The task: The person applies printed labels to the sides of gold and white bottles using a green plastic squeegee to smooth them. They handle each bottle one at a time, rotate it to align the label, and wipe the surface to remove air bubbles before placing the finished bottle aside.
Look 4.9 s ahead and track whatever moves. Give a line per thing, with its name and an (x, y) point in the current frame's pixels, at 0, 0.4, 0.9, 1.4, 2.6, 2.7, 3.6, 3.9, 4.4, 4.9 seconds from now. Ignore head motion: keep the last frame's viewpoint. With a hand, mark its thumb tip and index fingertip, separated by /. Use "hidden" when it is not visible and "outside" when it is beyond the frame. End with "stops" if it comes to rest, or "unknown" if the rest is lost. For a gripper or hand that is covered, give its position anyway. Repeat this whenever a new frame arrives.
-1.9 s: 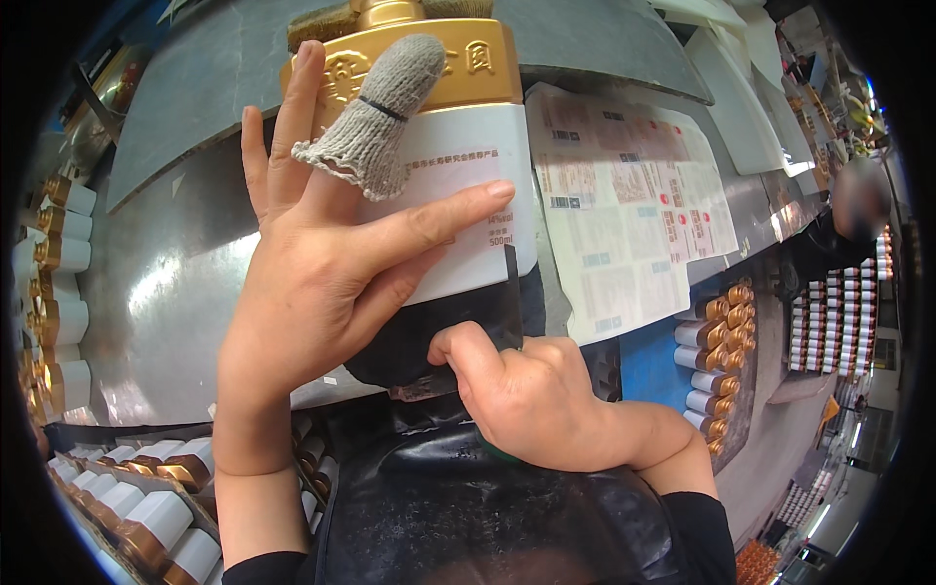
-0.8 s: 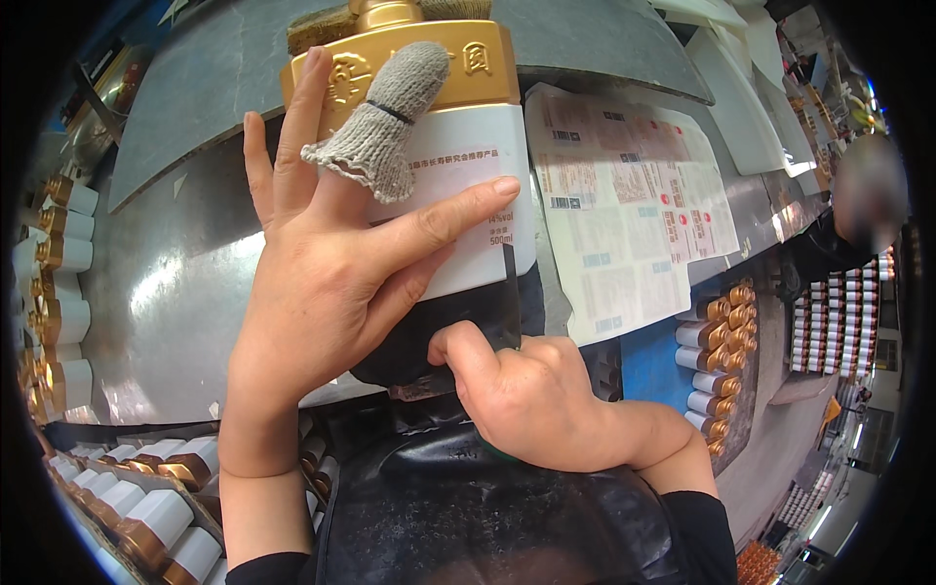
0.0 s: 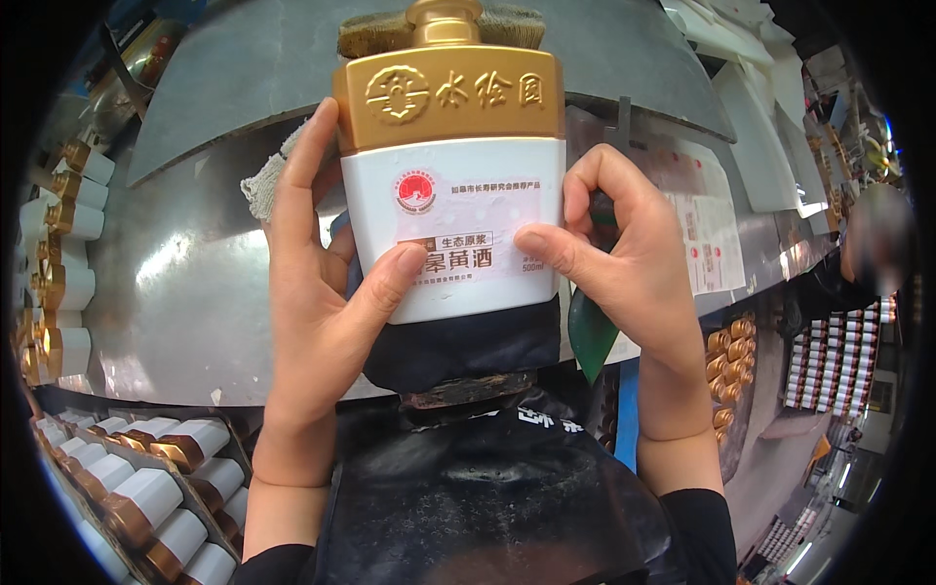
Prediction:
green plastic squeegee: (592, 325) (591, 323) (586, 317) (658, 204) (571, 297) (602, 254) (461, 192) (531, 354) (516, 312) (385, 247)
black notched gauge strip: (623, 124) (618, 121) (620, 120) hidden (762, 280) (805, 277) (604, 188) (637, 335) (574, 410) (508, 289)
left hand: (425, 245)/(335, 115) (419, 238)/(332, 113) (429, 258)/(334, 119) (435, 276)/(335, 118) (434, 257)/(347, 139) (425, 254)/(346, 139) (265, 239)/(274, 170) (285, 229)/(290, 152) (445, 348)/(456, 286) (239, 280)/(242, 199)
right hand: (520, 238)/(581, 225) (521, 233)/(586, 221) (530, 219)/(580, 221) (658, 202)/(673, 144) (600, 306)/(578, 311) (607, 297)/(586, 297) (515, 213)/(495, 201) (566, 361)/(570, 358) (526, 363)/(524, 351) (452, 288)/(435, 283)

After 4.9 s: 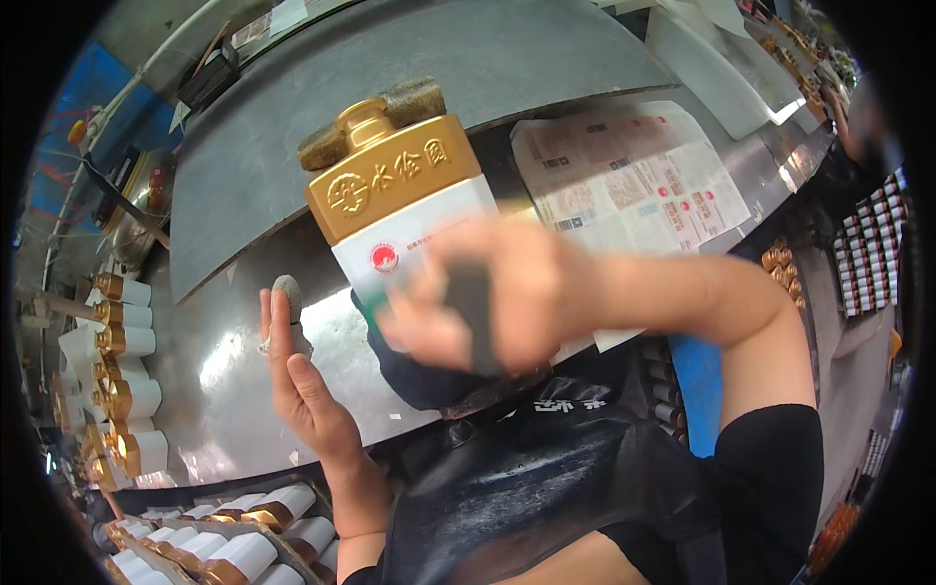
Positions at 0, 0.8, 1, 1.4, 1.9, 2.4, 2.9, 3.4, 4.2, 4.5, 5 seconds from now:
gold and white bottle: (409, 212) (392, 247) (740, 308) (733, 346) (427, 245) (378, 280) (311, 303) (297, 315) (328, 317) (418, 237) (413, 230)
green plastic squeegee: (374, 304) (607, 347) (807, 375) (827, 353) (489, 148) (740, 259) (742, 285) (731, 193) (729, 184) (741, 223) (658, 349)
black notched gauge strip: (472, 307) (712, 252) (753, 241) (810, 225) (370, 27) (670, 141) (754, 217) (748, 138) (741, 139) (697, 98) (579, 136)
small neck label strip: hidden hidden hidden hidden hidden hidden hidden (719, 150) (718, 154) (676, 169) (536, 285)
left hand: (287, 353)/(273, 296) (206, 263)/(276, 156) (321, 194)/(357, 118) (582, 389)/(625, 273) (459, 335)/(332, 263) (263, 322)/(259, 282) (240, 300)/(221, 266) (230, 302)/(210, 272) (252, 301)/(234, 280) (329, 255)/(318, 198) (506, 303)/(495, 292)
right hand: (433, 318)/(414, 318) (578, 316)/(559, 275) (818, 307)/(800, 289) (815, 308)/(803, 316) (377, 119)/(388, 111) (740, 206)/(735, 205) (734, 244)/(727, 229) (726, 157)/(720, 148) (717, 154)/(721, 155) (696, 179)/(689, 172) (577, 287)/(556, 273)

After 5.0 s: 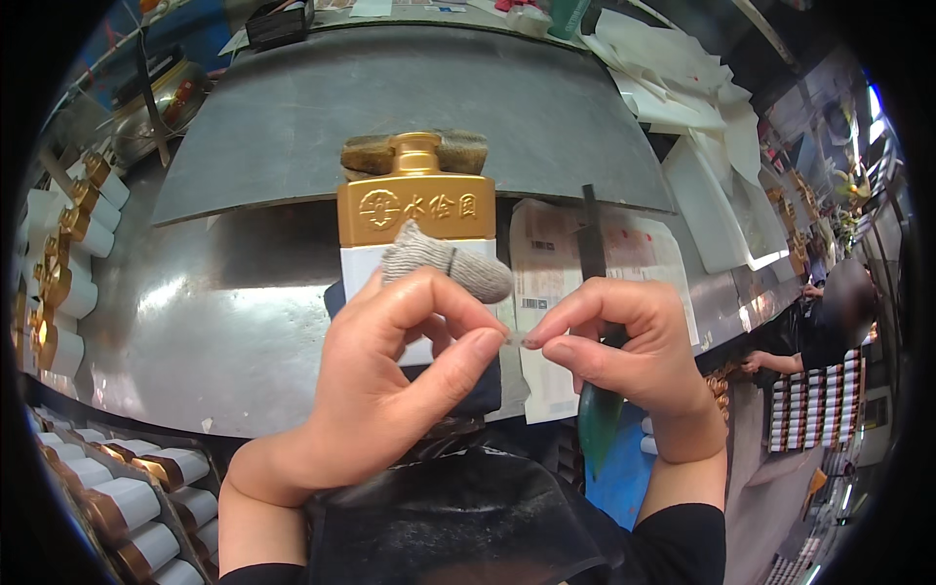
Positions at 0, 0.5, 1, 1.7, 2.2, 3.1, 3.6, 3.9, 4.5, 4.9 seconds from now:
gold and white bottle: (417, 234) (417, 234) (417, 234) (417, 234) (410, 228) (413, 230) (411, 227) (412, 227) (428, 252) (440, 343)
green plastic squeegee: (598, 420) (535, 422) (543, 401) (526, 239) (528, 238) (528, 188) (523, 173) (525, 175) (567, 243) (595, 346)
black notched gauge strip: (591, 237) (538, 209) (558, 189) (491, 86) (486, 94) (448, 65) (436, 69) (432, 74) (457, 61) (490, 88)
small neck label strip: (515, 341) (471, 340) (469, 283) (418, 170) (432, 180) (423, 185) (421, 184) (421, 184) (418, 219) (434, 291)
left hand: (488, 347)/(480, 335) (459, 351)/(431, 310) (439, 323)/(426, 307) (373, 185)/(359, 181) (412, 176)/(398, 154) (409, 193)/(403, 172) (408, 190)/(406, 173) (407, 192)/(408, 176) (389, 380)/(405, 307) (356, 331)/(387, 286)
right hand: (547, 354)/(533, 337) (479, 349)/(478, 306) (491, 297)/(488, 269) (455, 165)/(471, 173) (459, 177)/(473, 180) (449, 184)/(448, 141) (443, 181)/(443, 145) (442, 182)/(444, 148) (455, 224)/(462, 185) (467, 296)/(482, 244)

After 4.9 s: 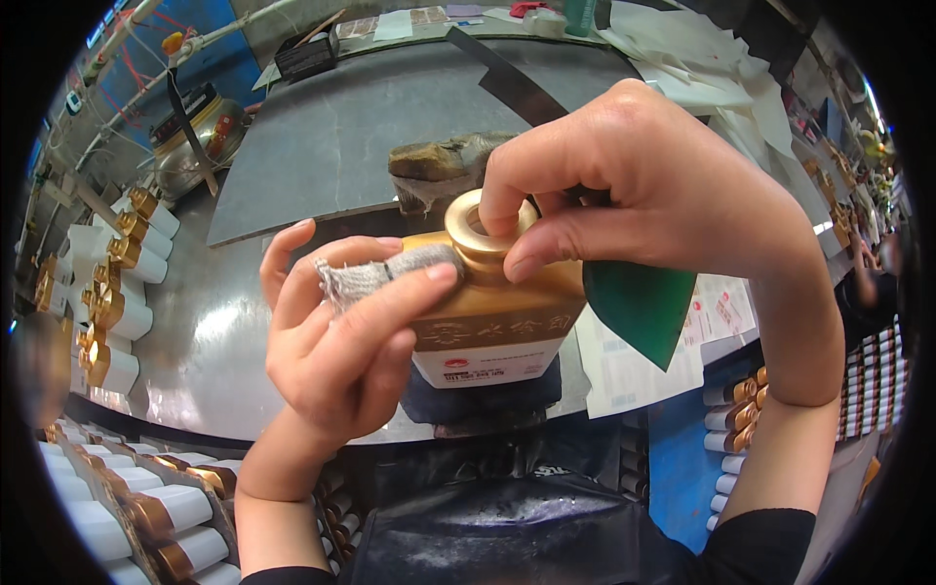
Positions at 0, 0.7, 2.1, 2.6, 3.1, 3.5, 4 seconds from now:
gold and white bottle: (490, 307) (509, 340) (488, 311) (534, 326) (526, 328) (584, 357) (747, 425)
green plastic squeegee: (641, 307) (644, 325) (641, 297) (653, 294) (625, 298) (646, 359) (773, 494)
black notched gauge strip: (507, 79) (486, 88) (550, 83) (516, 95) (480, 83) (770, 298) (827, 401)
small neck label strip: (483, 268) hidden (518, 240) hidden hidden hidden hidden
left hand: (412, 315)/(439, 270) (479, 385)/(518, 335) (479, 254)/(496, 206) (457, 338)/(518, 283) (435, 352)/(468, 291) (375, 238)/(418, 199) (331, 74)/(371, 61)
right hand: (514, 270)/(523, 221) (512, 259)/(511, 229) (556, 244)/(540, 213) (537, 246)/(531, 227) (498, 238)/(515, 212) (574, 289)/(571, 241) (793, 425)/(781, 428)

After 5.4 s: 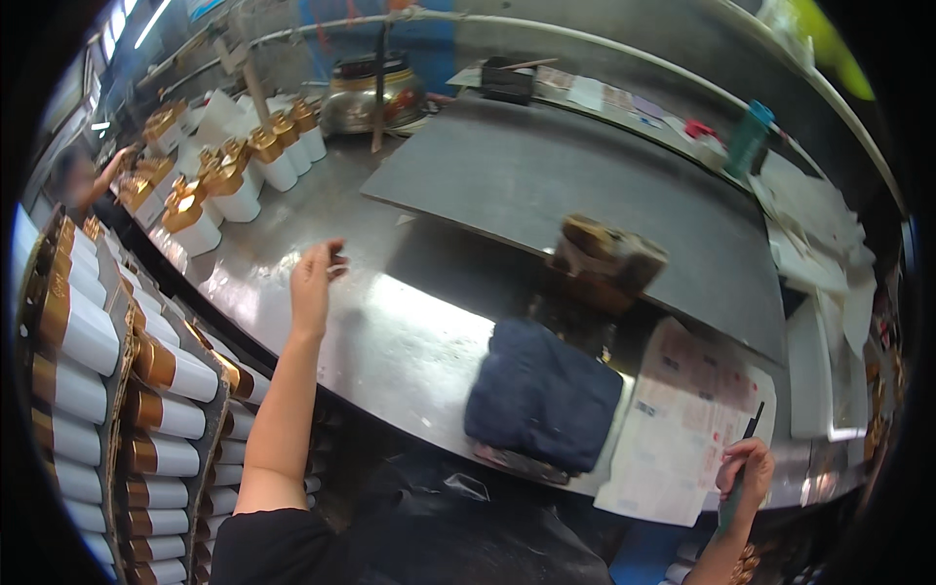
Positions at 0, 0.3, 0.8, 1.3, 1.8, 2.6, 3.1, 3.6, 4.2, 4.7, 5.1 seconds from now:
gold and white bottle: hidden hidden hidden (354, 272) (580, 344) (573, 314) (573, 309) (596, 316) stops
green plastic squeegee: (730, 505) (748, 486) (729, 476) (648, 559) (613, 482) (655, 499) (634, 539) (639, 539) (639, 575) (643, 510) (638, 422)
black notched gauge strip: (752, 424) (744, 425) (726, 426) (701, 427) (706, 436) (710, 444) (681, 474) (698, 483) (692, 516) (641, 413) (710, 339)
printed label with barcode: hidden hidden hidden hidden hidden (706, 406) (706, 406) (666, 469) (655, 506) (610, 344) (596, 343)
left hand: (322, 244)/(341, 242) (240, 190)/(235, 184) (228, 185)/(220, 179) (254, 228)/(245, 185) (634, 259)/(656, 205) (483, 262)/(489, 248) (456, 251)/(463, 226) (461, 281)/(471, 242) (495, 286)/(519, 251) (507, 363)/(534, 329) (586, 328)/(567, 234)
right hand: (763, 447)/(730, 457) (759, 421)/(746, 392) (736, 419)/(734, 426) (646, 489)/(634, 468) (587, 434)/(649, 352) (665, 455)/(673, 439) (652, 490)/(664, 464) (658, 505)/(668, 476) (651, 533)/(652, 527) (623, 415)/(613, 373) (635, 372)/(660, 340)

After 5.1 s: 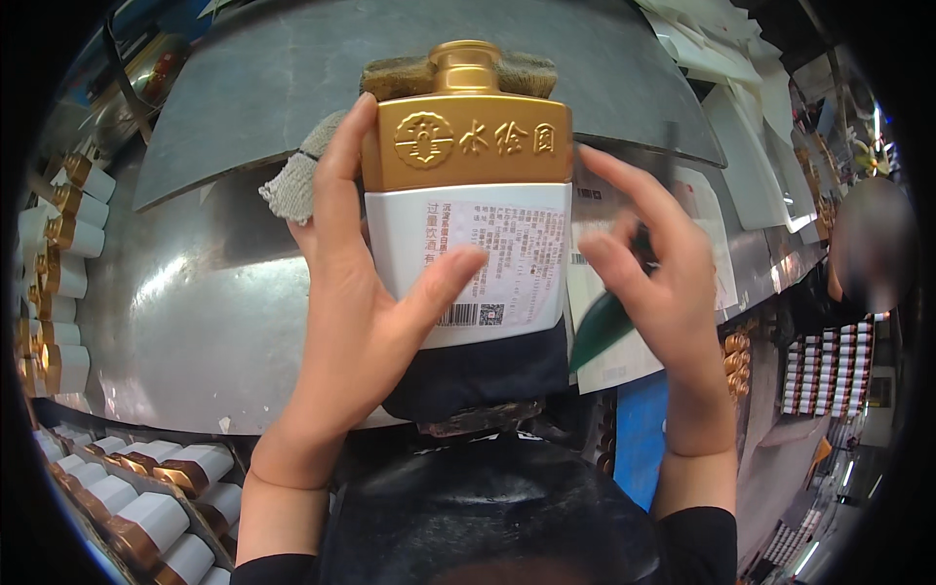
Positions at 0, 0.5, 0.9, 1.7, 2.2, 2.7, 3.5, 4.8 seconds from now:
green plastic squeegee: (600, 329) (567, 351) (582, 334) (579, 323) (575, 316) (582, 325) (666, 233) (481, 388)
black notched gauge strip: (661, 183) (587, 159) (595, 148) (603, 140) (599, 133) (594, 140) hidden (631, 373)
printed label with barcode: (493, 263) (474, 256) (468, 259) (474, 258) stops
left hand: (465, 244)/(369, 113) (456, 277)/(353, 136) (449, 246)/(355, 132) (440, 239)/(350, 127) (432, 220)/(355, 121) (458, 279)/(355, 131) (402, 226)/(348, 133) (330, 250)/(344, 189)
right hand: (568, 264)/(581, 200) (514, 285)/(546, 181) (527, 255)/(544, 170) (524, 255)/(544, 169) (528, 224)/(543, 169) (527, 237)/(541, 175) (675, 129)/(600, 135) (566, 240)/(557, 196)

